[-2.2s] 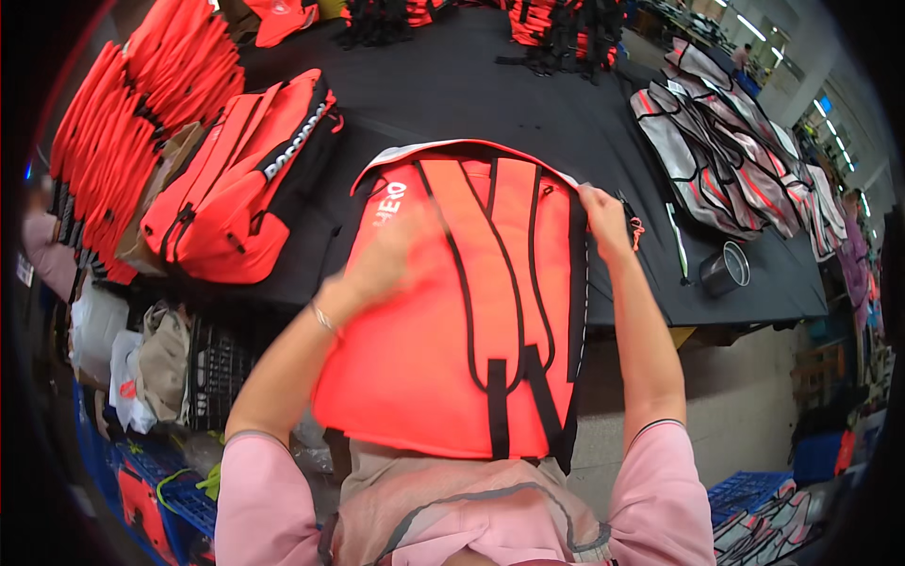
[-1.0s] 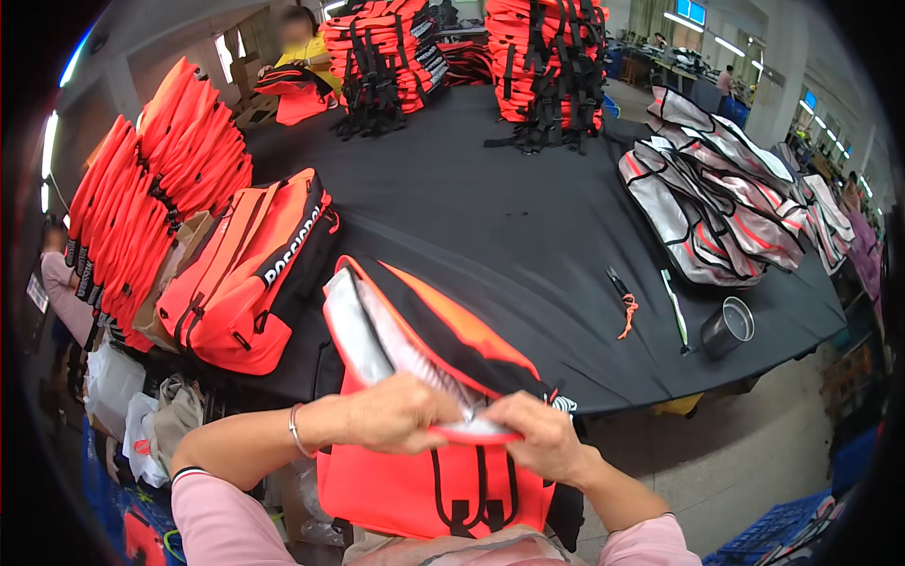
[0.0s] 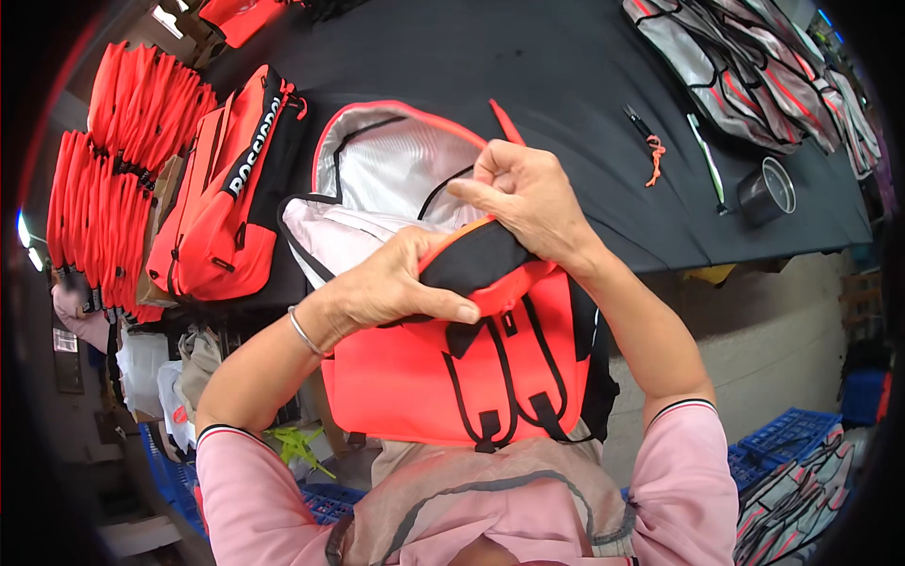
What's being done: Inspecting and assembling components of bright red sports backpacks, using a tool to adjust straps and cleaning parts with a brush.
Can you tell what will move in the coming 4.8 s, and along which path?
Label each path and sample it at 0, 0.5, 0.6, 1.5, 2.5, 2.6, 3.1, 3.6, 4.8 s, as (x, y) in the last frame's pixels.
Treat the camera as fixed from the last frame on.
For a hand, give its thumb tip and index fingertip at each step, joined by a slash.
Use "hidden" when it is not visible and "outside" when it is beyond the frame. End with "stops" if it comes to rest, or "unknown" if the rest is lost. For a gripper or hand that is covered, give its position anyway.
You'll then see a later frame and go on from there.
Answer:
red HERO backpack: (450, 297) (452, 297) (456, 295) (430, 264) (343, 337) (347, 329) (349, 333) (378, 319) (447, 269)
left hand: (482, 316)/(494, 279) (477, 311)/(487, 266) (485, 303)/(490, 261) (326, 139)/(317, 128) (313, 260)/(331, 274) (317, 290)/(342, 254) (313, 291)/(345, 268) (348, 291)/(366, 227) (358, 187)/(333, 161)
right hand: (458, 189)/(483, 197) (423, 190)/(443, 200) (432, 177)/(453, 194) (549, 54)/(575, 46) (321, 255)/(347, 263) (317, 225)/(340, 241) (311, 201)/(347, 199) (314, 135)/(379, 143) (504, 112)/(512, 90)

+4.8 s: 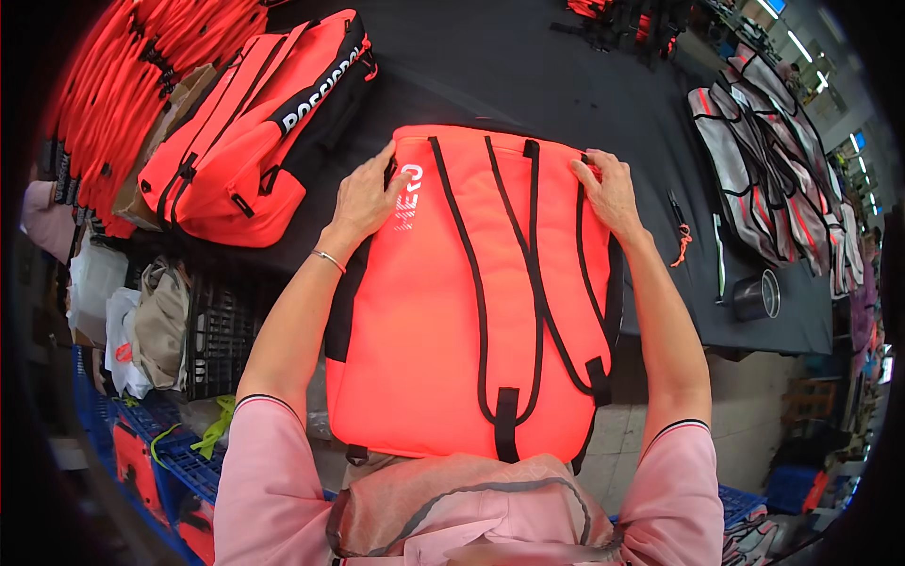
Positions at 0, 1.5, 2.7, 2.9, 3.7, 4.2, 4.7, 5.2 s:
red HERO backpack: (474, 290) (487, 286) (499, 290) (498, 289) (489, 293) (495, 305) (502, 303) (504, 304)
black thread snips with orange cord: (677, 211) (677, 211) (611, 205) (606, 202) (606, 157) (645, 206) (658, 223) (655, 221)
left hand: (410, 179)/(391, 142) (450, 100)/(438, 121) (560, 233)/(561, 209) (559, 233)/(561, 208) (546, 215)/(543, 205) (547, 261)/(552, 241) (554, 314)/(557, 273) (573, 325)/(580, 279)
right hand: (576, 163)/(586, 145) (549, 124)/(566, 120) (588, 209)/(608, 211) (590, 207)/(604, 207) (583, 180)/(596, 172) (610, 226)/(624, 208) (617, 239)/(640, 217) (617, 238)/(636, 218)

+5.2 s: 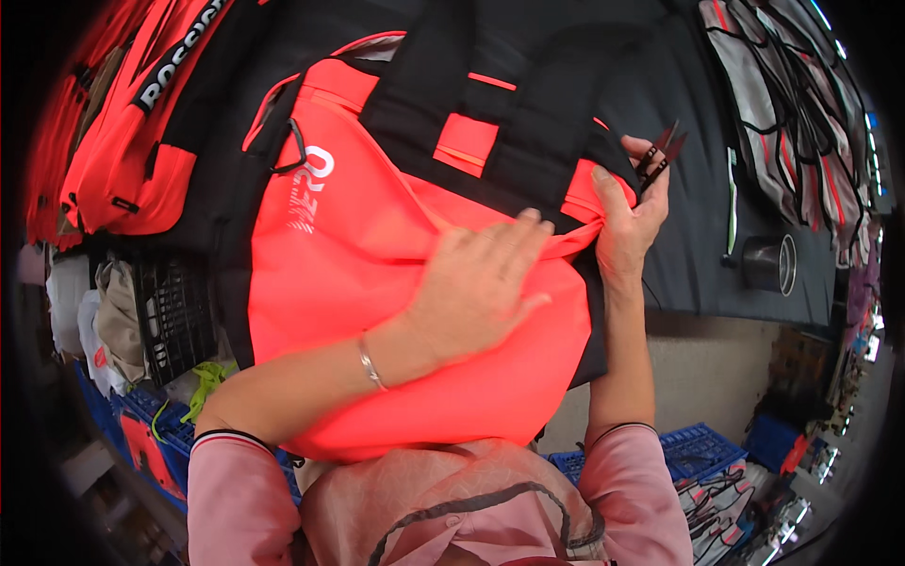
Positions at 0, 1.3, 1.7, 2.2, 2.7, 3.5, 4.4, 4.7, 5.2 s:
red HERO backpack: (431, 262) (421, 244) (422, 246) (413, 242) (405, 239) (398, 234) (403, 229) (417, 227) (404, 235)
black thread snips with orange cord: (658, 156) (659, 163) (659, 123) (416, 115) (404, 121) (398, 115) (450, 76) (468, 110) (459, 135)
left hand: (529, 289)/(539, 229) (367, 157)/(365, 148) (374, 158)/(370, 137) (356, 152)/(353, 115) (359, 151)/(359, 116) (358, 152)/(361, 119) (364, 167)/(395, 153) (373, 173)/(389, 177) (326, 147)/(289, 82)
right hand: (599, 170)/(628, 144) (611, 182)/(631, 155) (616, 131)/(648, 95) (434, 130)/(437, 102) (435, 131)/(419, 106) (426, 121)/(419, 105) (466, 94)/(474, 69) (475, 131)/(490, 97) (471, 135)/(469, 126)

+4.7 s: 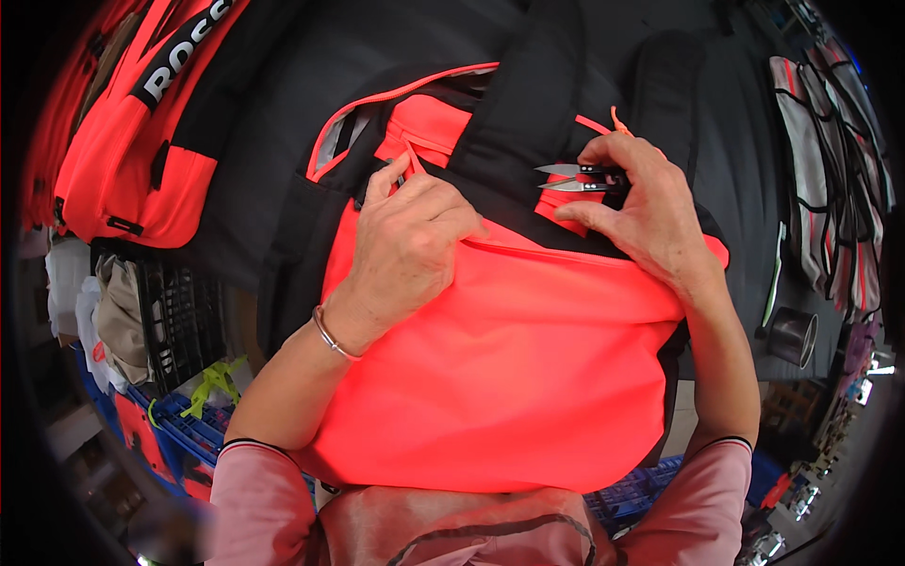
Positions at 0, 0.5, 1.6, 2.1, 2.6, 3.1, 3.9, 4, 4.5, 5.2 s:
red HERO backpack: (498, 294) (480, 299) (439, 325) (448, 336) (458, 349) (435, 359) (450, 330) (444, 326) (449, 325) (453, 317)
black thread snips with orange cord: (583, 178) (565, 203) (474, 172) (554, 162) (340, 261) (366, 253) (394, 228) (382, 226) (364, 223) (336, 206)
left hand: (447, 219)/(467, 229) (391, 177)/(350, 86) (317, 272)/(281, 239) (327, 330)/(299, 291) (366, 414)/(345, 359) (367, 398)/(336, 375) (302, 259)/(297, 215) (296, 257)/(298, 216) (290, 258)/(309, 208) (300, 276)/(314, 245)
right hand: (574, 193)/(596, 156) (568, 197)/(570, 187) (475, 174)/(479, 127) (522, 157)/(535, 158) (328, 260)/(304, 236) (345, 270)/(344, 250) (344, 235)/(360, 206) (333, 242)/(356, 217) (326, 239)/(360, 219) (319, 245)/(337, 205)

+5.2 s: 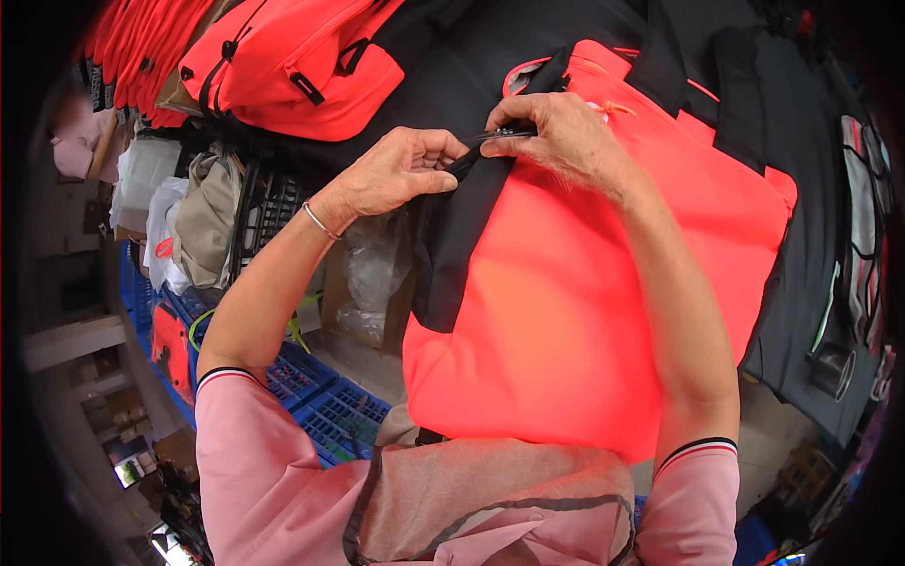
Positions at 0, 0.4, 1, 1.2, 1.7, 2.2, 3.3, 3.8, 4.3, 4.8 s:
red HERO backpack: (580, 255) (582, 259) (579, 263) (579, 262) (586, 269) (588, 271) (604, 252) (619, 240) (608, 245) (634, 241)
black thread snips with orange cord: (506, 133) (502, 130) (495, 140) (503, 139) (489, 188) (469, 317) (470, 286) (820, 141) (740, 71) (763, 118)
left hand: (453, 185)/(469, 166) (456, 179)/(470, 163) (452, 182)/(466, 170) (454, 191)/(461, 182) (424, 240)/(431, 264) (425, 249)/(441, 265) (467, 332)/(452, 298) (442, 239)/(423, 174) (697, 236)/(711, 190) outside/(679, 21)
right hand: (487, 158)/(502, 135) (491, 170)/(500, 132) (487, 161)/(491, 138) (490, 157)/(494, 135) (476, 211)/(472, 174) (477, 300)/(466, 280) (463, 286)/(466, 253) (810, 138)/(796, 142) (714, 70)/(722, 85) (747, 114)/(748, 134)

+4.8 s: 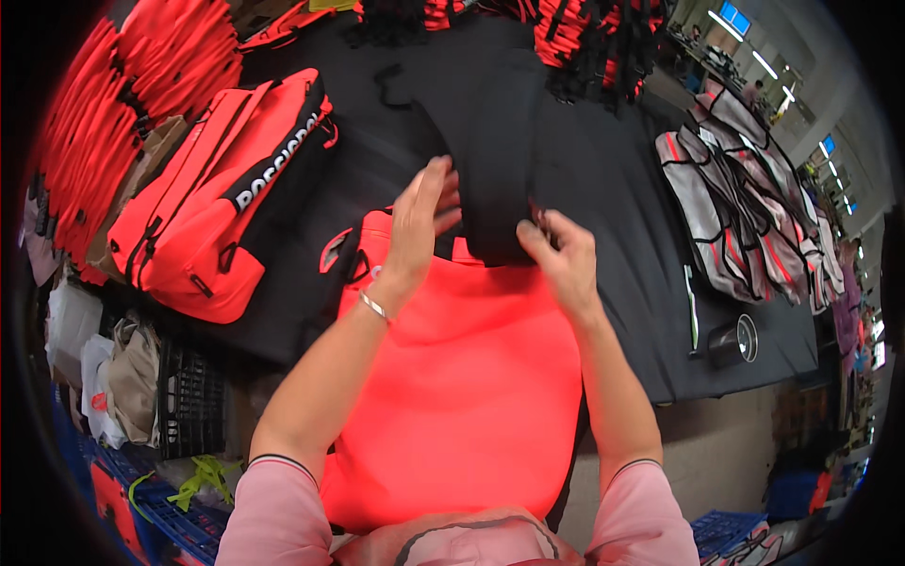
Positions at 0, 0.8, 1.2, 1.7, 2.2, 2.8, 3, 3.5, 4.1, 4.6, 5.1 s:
red HERO backpack: (455, 361) (482, 399) (480, 384) (480, 384) (480, 383) (476, 385) (464, 385) (452, 398) stops
black thread snips with orange cord: (540, 219) (623, 344) (620, 401) (601, 410) (599, 411) (597, 416) (628, 415) (561, 470) (565, 451) (561, 443) (553, 442)
left hand: (435, 159)/(461, 170) (584, 408)/(592, 383) (573, 397)/(577, 382) (573, 408)/(581, 390) (571, 411)/(580, 395) (564, 416)/(572, 398) (523, 464)/(523, 444) (492, 461)/(475, 453) (478, 434)/(472, 426) (497, 476)/(502, 453) (479, 458)/(491, 464)
right hand: (523, 225)/(531, 239) (612, 338)/(600, 344) (627, 404)/(620, 388) (600, 415)/(606, 408) (599, 416)/(604, 409) (599, 419)/(604, 415) (626, 421)/(628, 413) (541, 479)/(541, 454) (542, 455)/(549, 442) (528, 451)/(533, 434) (523, 450)/(529, 438)

